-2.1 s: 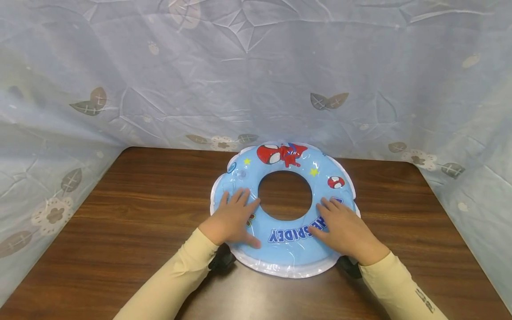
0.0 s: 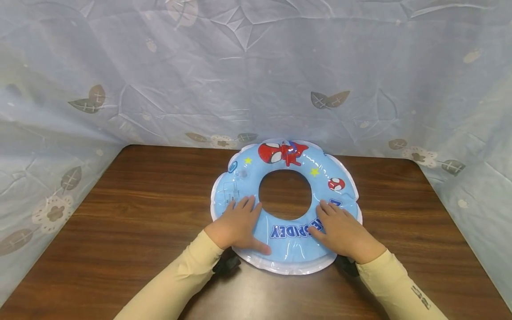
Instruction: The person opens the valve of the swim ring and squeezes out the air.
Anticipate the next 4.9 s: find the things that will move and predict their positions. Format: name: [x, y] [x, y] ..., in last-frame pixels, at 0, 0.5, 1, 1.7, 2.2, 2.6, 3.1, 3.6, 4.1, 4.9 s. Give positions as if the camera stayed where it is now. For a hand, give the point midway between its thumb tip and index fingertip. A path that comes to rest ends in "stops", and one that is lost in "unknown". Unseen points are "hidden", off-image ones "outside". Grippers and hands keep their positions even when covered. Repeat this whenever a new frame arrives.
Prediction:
left hand: [264, 225] [265, 224] [267, 222] [264, 222] [264, 221] [275, 235] [278, 241] [269, 238] [265, 231] [267, 218]

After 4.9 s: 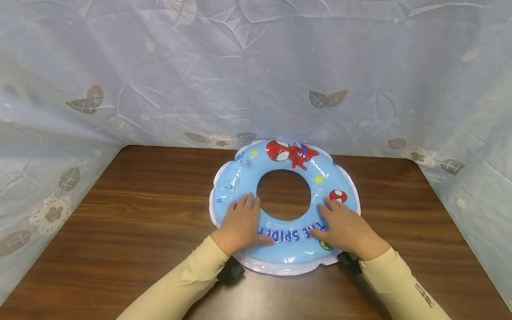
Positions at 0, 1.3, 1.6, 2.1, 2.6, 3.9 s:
right hand: [312, 221] [311, 232] [310, 234] [306, 233] [310, 225] [311, 225]

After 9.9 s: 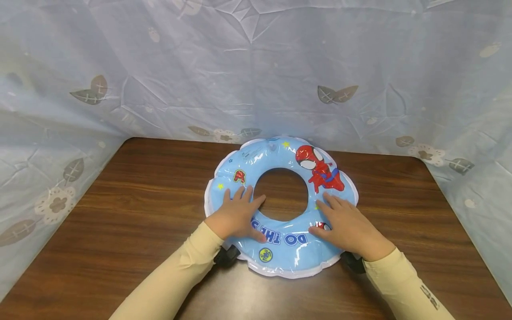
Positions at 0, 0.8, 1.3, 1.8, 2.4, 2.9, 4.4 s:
right hand: [311, 216] [311, 221] [311, 221] [311, 221] [309, 217] [308, 223] [308, 231]

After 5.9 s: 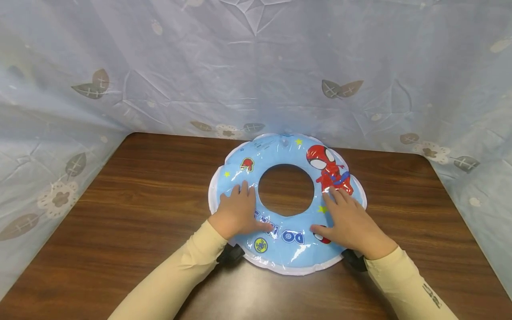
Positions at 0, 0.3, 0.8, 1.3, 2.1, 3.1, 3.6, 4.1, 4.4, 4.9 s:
left hand: [261, 206] [261, 207] [261, 208] [264, 214] [264, 228] [263, 212] [264, 213] [265, 213] [267, 217] [267, 218]
right hand: [315, 211] [315, 215] [313, 216] [309, 222] [307, 227] [315, 214] [314, 216] [314, 217] [310, 220] [310, 221]

